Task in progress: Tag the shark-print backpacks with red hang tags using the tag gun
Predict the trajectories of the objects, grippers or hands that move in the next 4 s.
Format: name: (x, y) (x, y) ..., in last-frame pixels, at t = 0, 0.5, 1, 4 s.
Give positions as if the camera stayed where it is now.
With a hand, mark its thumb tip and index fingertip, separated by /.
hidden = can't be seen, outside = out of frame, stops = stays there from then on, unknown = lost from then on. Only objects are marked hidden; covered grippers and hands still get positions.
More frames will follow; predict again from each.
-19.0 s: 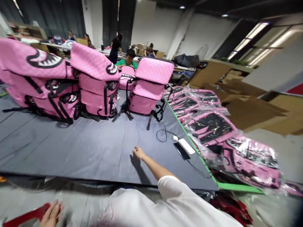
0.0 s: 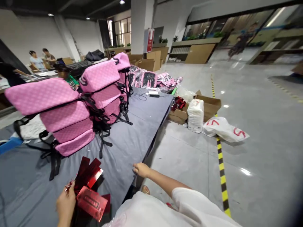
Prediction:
small bunch of red hang tags: (89, 188) (128, 140) (148, 113) hidden
left hand: (70, 184)/(72, 185) (121, 133)/(120, 134) (142, 108)/(141, 109) outside
right hand: (134, 171)/(132, 170) (167, 160)/(165, 159) (188, 154)/(186, 155) (62, 196)/(64, 197)

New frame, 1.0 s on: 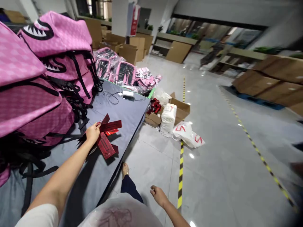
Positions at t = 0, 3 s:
right hand: (154, 191)/(152, 190) outside

